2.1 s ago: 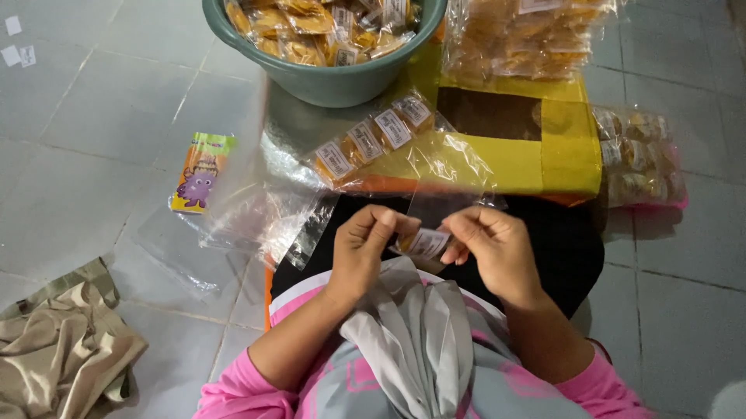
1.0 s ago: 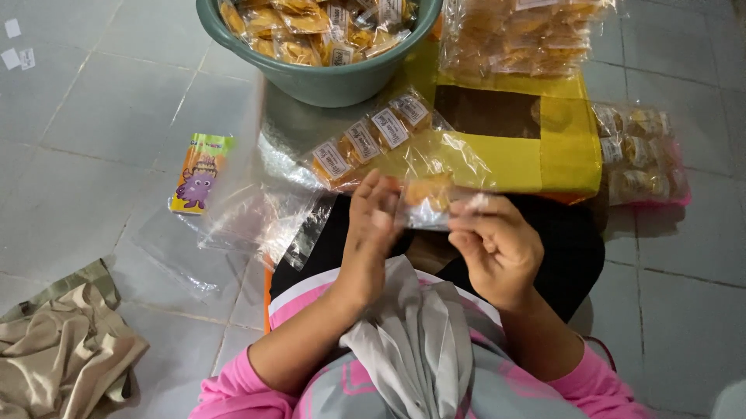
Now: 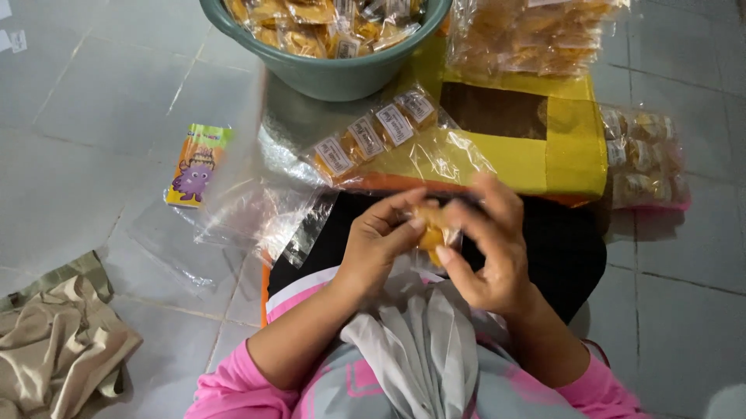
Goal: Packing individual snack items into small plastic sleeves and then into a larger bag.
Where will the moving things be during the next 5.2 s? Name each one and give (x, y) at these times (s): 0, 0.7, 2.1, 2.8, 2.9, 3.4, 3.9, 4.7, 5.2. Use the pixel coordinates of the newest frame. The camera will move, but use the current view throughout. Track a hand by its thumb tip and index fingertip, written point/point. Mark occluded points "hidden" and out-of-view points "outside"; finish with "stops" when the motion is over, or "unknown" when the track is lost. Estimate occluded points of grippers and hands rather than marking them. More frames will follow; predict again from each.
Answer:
small labeled orange snack packet: (432, 236) (436, 270) (497, 227) (579, 210) (576, 211) (535, 237) (545, 234) (430, 203) (420, 160)
large clear plastic bag with snack packets: (410, 166) (410, 166) (417, 170) (426, 185) (431, 187) (439, 184) (442, 179) (445, 185) (428, 178)
left hand: (422, 220)/(418, 190) (429, 242)/(445, 235) (409, 197)/(394, 159) (488, 279)/(474, 197) (499, 295)/(489, 203) (513, 300)/(487, 205) (482, 256)/(468, 257) (500, 299)/(503, 289) (497, 300)/(502, 289)
right hand: (435, 243)/(452, 203) (446, 281)/(448, 255) (509, 232)/(511, 215) (592, 224)/(564, 195) (583, 229)/(558, 198) (555, 251)/(531, 206) (564, 247)/(546, 201) (448, 208)/(452, 196) (416, 184)/(416, 161)

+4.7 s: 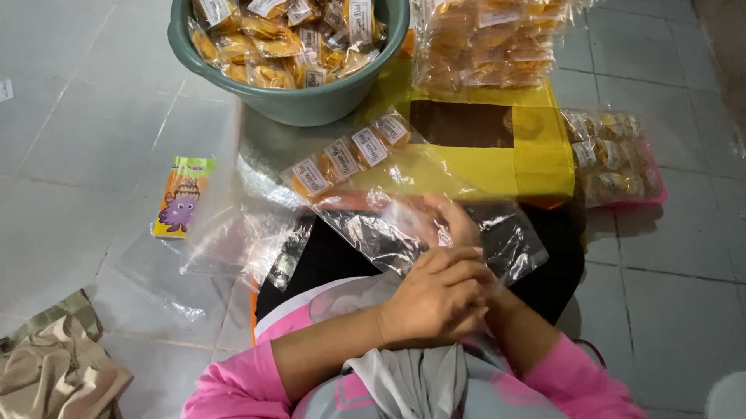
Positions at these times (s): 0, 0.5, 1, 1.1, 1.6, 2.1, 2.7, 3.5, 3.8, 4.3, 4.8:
small labeled orange snack packet: (407, 219) (397, 177) (411, 149) (412, 146) (418, 153) stops
small labeled orange snack packet: hidden hidden hidden hidden hidden hidden hidden (422, 264) (447, 275) (420, 294) (409, 298)
large clear plastic bag with snack packets: (416, 201) (405, 195) (410, 194) (412, 196) (419, 193) (428, 206) (433, 210) (426, 209) stops
left hand: (479, 308)/(480, 297) (477, 309)/(480, 297) (478, 311)/(475, 299) (477, 311)/(474, 299) (474, 316)/(485, 280) (308, 115)/(293, 91) (269, 64)/(261, 69) (398, 223)/(409, 210) (376, 241)/(431, 218) (426, 259)/(424, 266) (420, 275)/(414, 275)
right hand: (426, 222)/(428, 210) (397, 200)/(393, 178) (385, 191)/(407, 157) (385, 190)/(407, 152) (406, 208)/(413, 176) (504, 286)/(512, 265) (507, 288)/(515, 269) (457, 247)/(452, 191) (448, 213)/(453, 215) (426, 246)/(425, 245) (412, 252)/(407, 255)

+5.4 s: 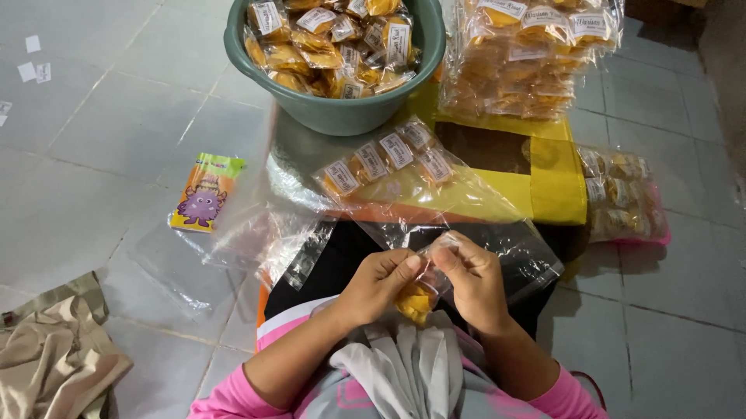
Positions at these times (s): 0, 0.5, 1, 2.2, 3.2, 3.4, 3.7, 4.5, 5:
small labeled orange snack packet: (418, 294) (400, 281) (387, 281) (390, 282) (398, 285) (399, 284) (407, 286) (395, 258) (415, 279)
left hand: (416, 262)/(420, 283) (394, 241)/(417, 256) (376, 251)/(400, 255) (373, 260)/(397, 250) (388, 265)/(394, 271) (390, 260)/(398, 268) (398, 269)/(411, 264) (386, 262)/(388, 260) (402, 274)/(396, 240)
right hand: (431, 249)/(425, 265) (407, 268)/(414, 238) (397, 266)/(400, 242) (409, 274)/(405, 265) (412, 275)/(411, 278) (414, 268)/(408, 258) (416, 270)/(416, 266) (409, 283)/(417, 249) (432, 264)/(420, 253)

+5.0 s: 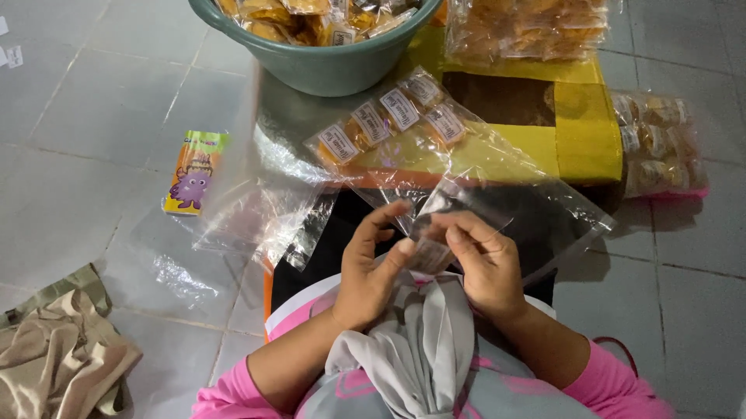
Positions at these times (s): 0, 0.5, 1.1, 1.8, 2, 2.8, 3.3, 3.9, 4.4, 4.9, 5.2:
small labeled orange snack packet: (429, 248) (421, 243) (411, 223) (424, 258) (426, 268) (524, 249) (417, 140) (420, 123) (423, 135) stops
left hand: (414, 244)/(405, 206) (410, 235)/(410, 230) (403, 237)/(379, 201) (412, 248)/(409, 216) (411, 248)/(421, 219) (443, 287)/(449, 234) (446, 289)/(452, 238) (451, 289)/(457, 240) (377, 118)/(370, 71) (319, 29)/(309, 27) outside
right hand: (447, 231)/(432, 219) (433, 238)/(430, 238) (433, 260)/(431, 255) (447, 260)/(420, 244) (454, 266)/(443, 254) (551, 260)/(547, 244) (433, 155)/(436, 137) (415, 207)/(420, 173) (502, 233)/(500, 228) (502, 240)/(500, 233) (521, 240)/(515, 232)

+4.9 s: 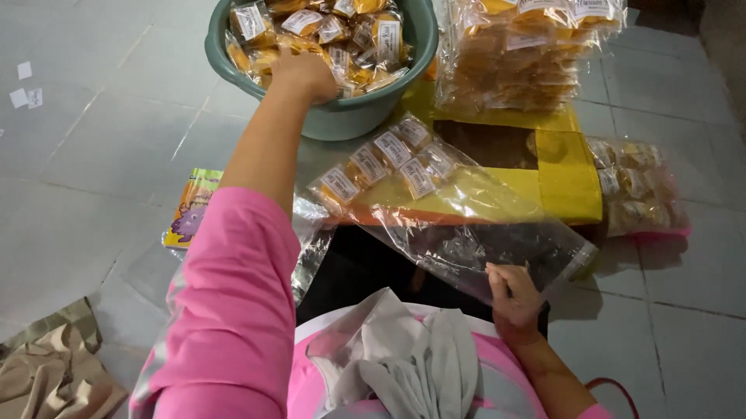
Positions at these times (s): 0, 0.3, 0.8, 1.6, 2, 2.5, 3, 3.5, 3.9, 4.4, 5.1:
small labeled orange snack packet: hidden (307, 46) (414, 198) (425, 266) (400, 259) (403, 277) (405, 294) (411, 293) (438, 305) (429, 317) (426, 317)
left hand: (321, 83)/(312, 81) (328, 59)/(313, 56) (373, 221)/(371, 210) (415, 292)/(384, 234) (399, 273)/(390, 227) (398, 280)/(409, 244) (386, 276)/(414, 248) (383, 274)/(424, 260) (429, 311)/(433, 289) (431, 316)/(423, 312) (425, 308)/(425, 302)
right hand: (491, 277)/(489, 270) (510, 277)/(503, 269) (609, 319)/(619, 303) (428, 292)/(421, 257) (406, 307)/(408, 261) (406, 308)/(414, 259) (392, 334)/(411, 267) (429, 306)/(426, 270) (478, 289)/(470, 275) (439, 319)/(438, 297) (451, 297)/(441, 293)

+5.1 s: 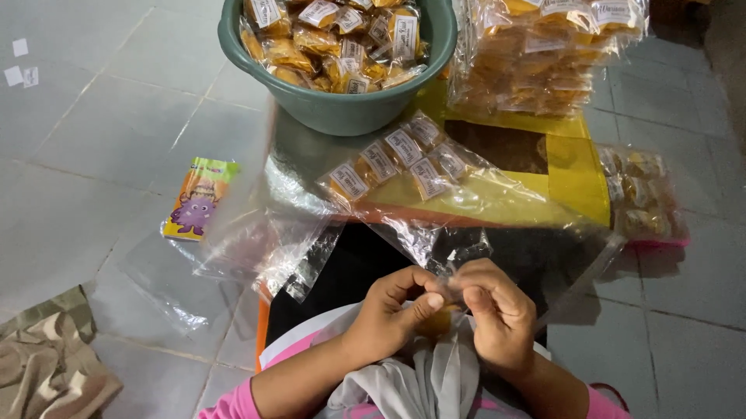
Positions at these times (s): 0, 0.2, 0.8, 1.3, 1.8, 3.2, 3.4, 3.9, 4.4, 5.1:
small labeled orange snack packet: (437, 312) (429, 297) (435, 290) (432, 305) (428, 302) (434, 296) (421, 280) (453, 273) (436, 290) (433, 277)
left hand: (436, 303)/(436, 297) (424, 291)/(422, 288) (432, 301)/(429, 273) (443, 303)/(444, 297) (427, 292)/(428, 289) (432, 288)/(429, 282) (411, 268)/(414, 272) (433, 298)/(440, 268) (424, 282)/(414, 281) (424, 275)/(423, 271)
right hand: (464, 293)/(453, 289) (451, 298)/(451, 259) (451, 292)/(439, 286) (478, 285)/(463, 283) (446, 300)/(449, 296) (453, 282)/(446, 278) (465, 291)/(476, 274) (465, 286)/(454, 267) (448, 288)/(445, 274) (447, 279)/(445, 274)

